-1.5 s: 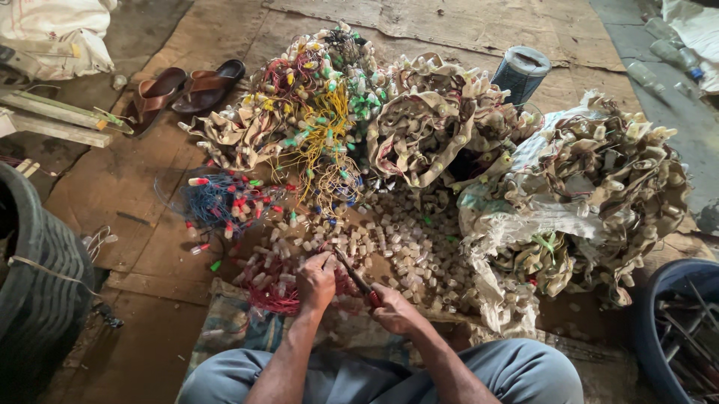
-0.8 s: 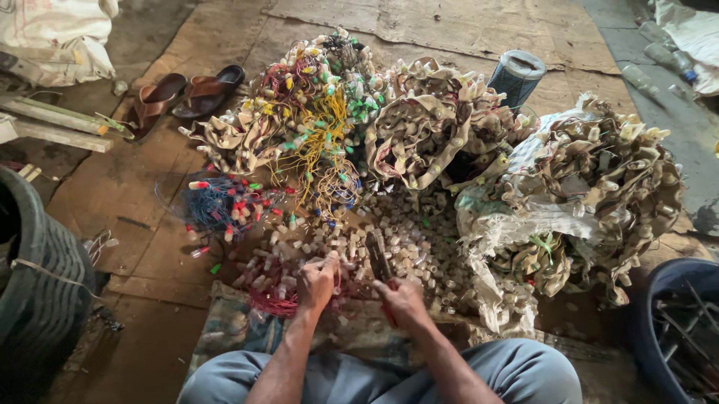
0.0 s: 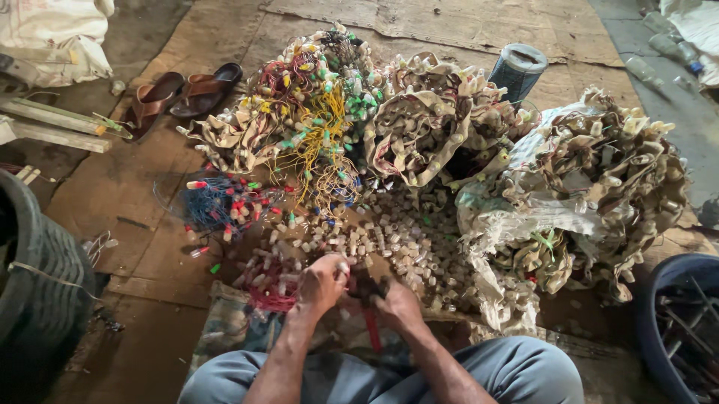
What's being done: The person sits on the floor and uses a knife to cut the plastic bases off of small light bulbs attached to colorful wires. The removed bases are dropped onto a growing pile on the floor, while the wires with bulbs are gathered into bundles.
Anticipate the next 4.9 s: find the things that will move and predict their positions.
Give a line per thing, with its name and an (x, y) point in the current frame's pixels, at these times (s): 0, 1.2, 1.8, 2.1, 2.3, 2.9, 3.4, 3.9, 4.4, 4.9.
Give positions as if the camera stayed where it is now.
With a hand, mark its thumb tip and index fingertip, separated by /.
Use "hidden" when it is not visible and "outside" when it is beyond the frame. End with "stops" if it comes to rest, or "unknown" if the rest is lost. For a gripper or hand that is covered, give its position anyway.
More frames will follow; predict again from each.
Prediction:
red-handled snips: (370, 305) (368, 315) (368, 315) (368, 315) (368, 315) (368, 284) (362, 289) (360, 289) (384, 274) (360, 303)
left hand: (344, 272)/(343, 264) (347, 295)/(355, 283) (349, 291)/(355, 281) (351, 294)/(350, 276) (354, 280)/(354, 276) (334, 261)/(332, 258) (326, 258)/(326, 259) (328, 260)/(328, 262) (325, 252)/(331, 260) (339, 264)/(329, 264)
right hand: (370, 295)/(380, 280) (375, 286)/(372, 277) (370, 282)/(370, 277) (371, 283)/(367, 280) (378, 280)/(376, 276) (375, 310)/(372, 298) (378, 316)/(371, 303) (370, 311)/(371, 298) (378, 285)/(383, 296) (364, 321)/(371, 328)

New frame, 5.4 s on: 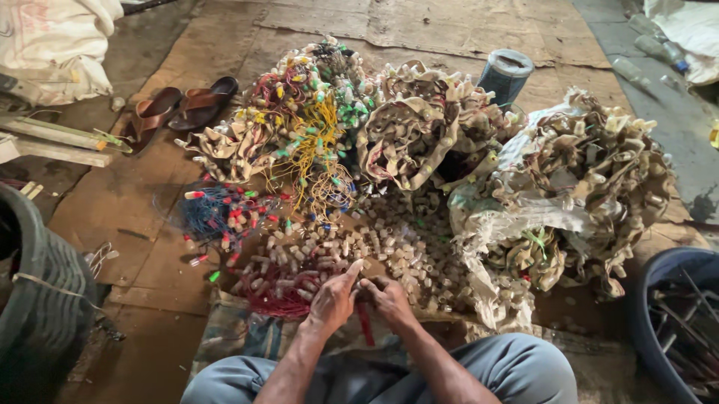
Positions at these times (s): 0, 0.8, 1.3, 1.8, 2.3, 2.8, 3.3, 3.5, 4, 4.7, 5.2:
red-handled snips: (363, 307) (363, 307) (363, 307) (363, 307) (363, 307) (366, 281) (360, 294) (364, 295) (366, 297) (367, 286) (363, 290)
left hand: (353, 291)/(358, 262) (343, 291)/(352, 281) (343, 294)/(350, 271) (351, 300)/(357, 277) (349, 280)/(350, 275) (334, 265)/(333, 264) (324, 264)/(322, 260) (325, 265)/(324, 262) (325, 264)/(324, 262) (332, 268)/(333, 269) (307, 255)/(309, 246)
right hand: (363, 281)/(361, 284) (372, 284)/(370, 276) (360, 287)/(357, 279) (360, 290)/(358, 290) (374, 280)/(379, 275) (372, 311)/(367, 298) (379, 322)/(370, 312) (383, 316)/(371, 311) (385, 316)/(368, 306) (366, 299)/(370, 307) (366, 307)/(367, 310)

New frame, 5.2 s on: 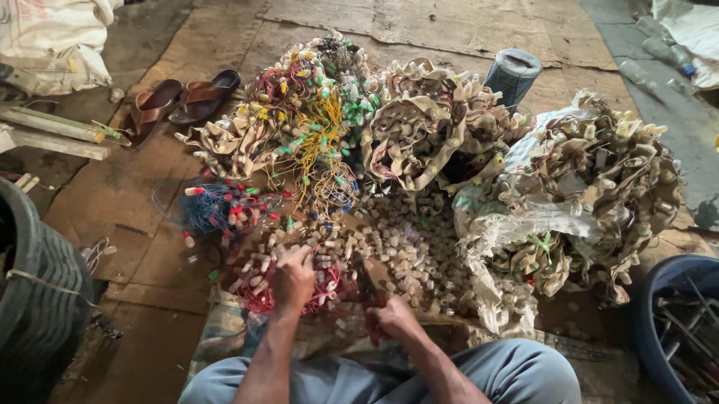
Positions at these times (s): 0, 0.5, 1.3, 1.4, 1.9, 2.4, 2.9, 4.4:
red-handled snips: (368, 293) (366, 310) (368, 311) (368, 311) (368, 311) (368, 311) (368, 311) (366, 293)
left hand: (311, 256)/(314, 247) (328, 249)/(329, 246) (352, 289)/(354, 281) (351, 283)/(352, 275) (351, 275)/(352, 269) (349, 271)/(349, 265) (349, 274)/(347, 259) (334, 256)/(335, 252)
right hand: (370, 310)/(372, 313) (370, 317)/(369, 313) (362, 274)/(362, 285) (364, 277)/(364, 279) (369, 272)/(365, 267) (362, 269)/(359, 269) (366, 264)/(362, 262) (376, 330)/(374, 319)

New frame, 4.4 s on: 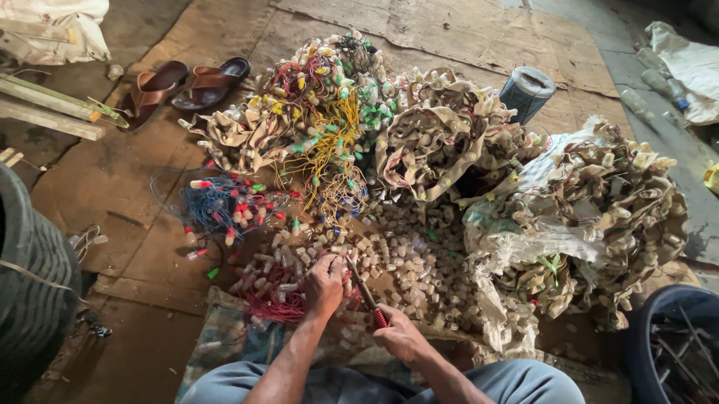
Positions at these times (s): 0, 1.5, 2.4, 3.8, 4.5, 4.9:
red-handled snips: (370, 299) (385, 303) (385, 293) (362, 334) (370, 325) (370, 325)
left hand: (339, 258)/(339, 254) (341, 273)/(343, 267) (339, 260)/(343, 265) (334, 298)/(323, 287) (356, 285)/(354, 269) (356, 294)/(364, 277)
right hand: (377, 337)/(375, 326) (399, 330)/(393, 323) (378, 304)/(380, 315) (353, 323)/(347, 307) (368, 283)/(362, 277) (371, 277)/(367, 280)

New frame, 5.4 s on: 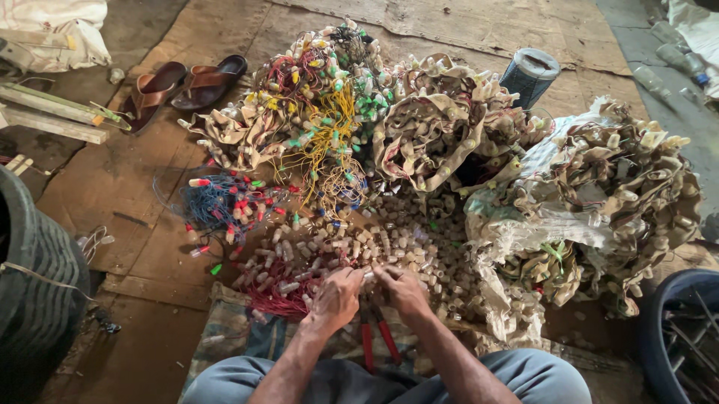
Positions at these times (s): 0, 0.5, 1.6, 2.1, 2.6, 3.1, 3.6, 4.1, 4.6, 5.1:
red-handled snips: (372, 318) (372, 318) (372, 307) (374, 296) (367, 296) (368, 293) (392, 284) (376, 308) stops
left hand: (349, 290)/(358, 278) (356, 278)/(355, 278) (345, 265)/(345, 263) (334, 256)/(334, 258) (335, 260)/(334, 263) (340, 264)/(338, 261) (336, 261)/(340, 261) (333, 266)/(340, 251) (348, 267)/(348, 254) (359, 283)/(369, 263)
right hand: (379, 276)/(372, 270) (394, 271)/(399, 242) (373, 315)/(377, 322) (378, 320)/(372, 305) (372, 328)/(372, 316) (373, 314)/(380, 306) (381, 289)/(387, 302) (373, 314)/(376, 320) (373, 280)/(377, 266) (380, 266)/(375, 264)

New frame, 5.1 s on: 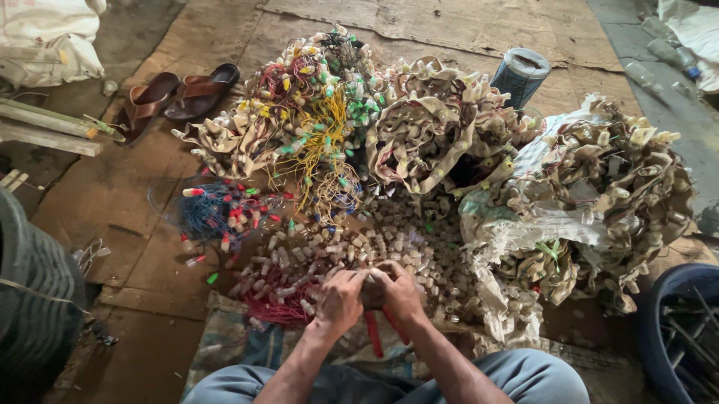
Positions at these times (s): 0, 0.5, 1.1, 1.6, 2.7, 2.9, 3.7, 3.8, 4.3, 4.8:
red-handled snips: (375, 311) (375, 311) (375, 311) (375, 311) (365, 297) (365, 296) (383, 291) (377, 293) (372, 307) (376, 310)
left hand: (357, 290)/(366, 270) (356, 288)/(363, 279) (354, 284)/(362, 271) (361, 284)/(362, 271) (334, 262)/(333, 261) (335, 264)/(336, 266) (300, 245)/(303, 251) (294, 247)/(296, 248) (312, 277)/(304, 276) (352, 283)/(356, 274)
right hand: (377, 272)/(372, 271) (374, 277)/(369, 274) (379, 276)/(379, 261) (381, 274)/(377, 269) (377, 326)/(375, 314) (378, 324)/(375, 312) (379, 300)/(384, 310) (376, 307)/(379, 311) (372, 321)/(374, 326) (374, 277)/(371, 279)

